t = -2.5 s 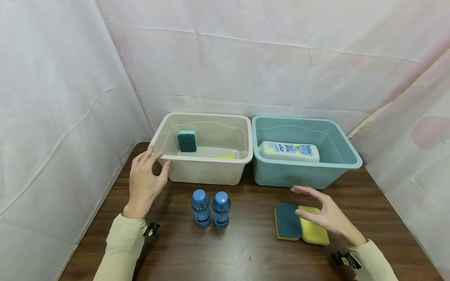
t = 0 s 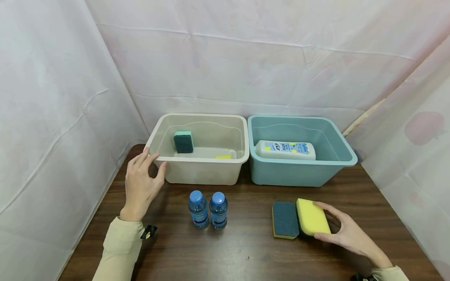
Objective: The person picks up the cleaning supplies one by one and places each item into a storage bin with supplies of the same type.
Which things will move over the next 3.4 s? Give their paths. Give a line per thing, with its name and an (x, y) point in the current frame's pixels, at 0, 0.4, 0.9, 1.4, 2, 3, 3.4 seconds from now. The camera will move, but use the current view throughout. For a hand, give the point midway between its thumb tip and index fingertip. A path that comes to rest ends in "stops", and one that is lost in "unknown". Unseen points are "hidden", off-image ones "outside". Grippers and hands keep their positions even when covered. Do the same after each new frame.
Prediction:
yellow sponge: (313, 218) (315, 214) (314, 205) (313, 197) (314, 192) (316, 180) hidden
right hand: (315, 219) (317, 215) (316, 206) (315, 199) (317, 193) (320, 182) unknown

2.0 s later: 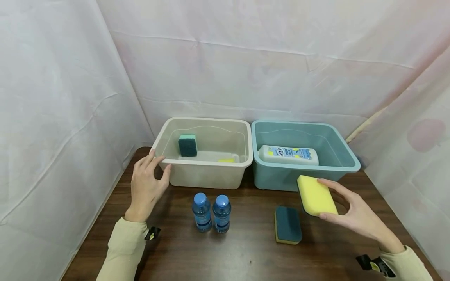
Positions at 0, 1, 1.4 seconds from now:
yellow sponge: (317, 196) (319, 184) hidden
right hand: (320, 198) (323, 186) unknown

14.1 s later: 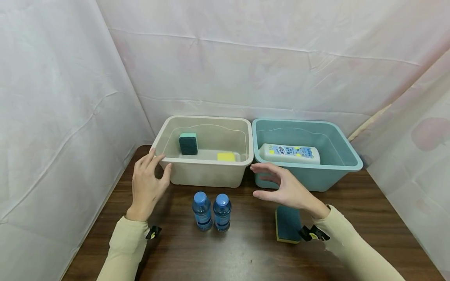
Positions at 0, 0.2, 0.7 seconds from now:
right hand: (253, 180) (258, 185) (265, 193)

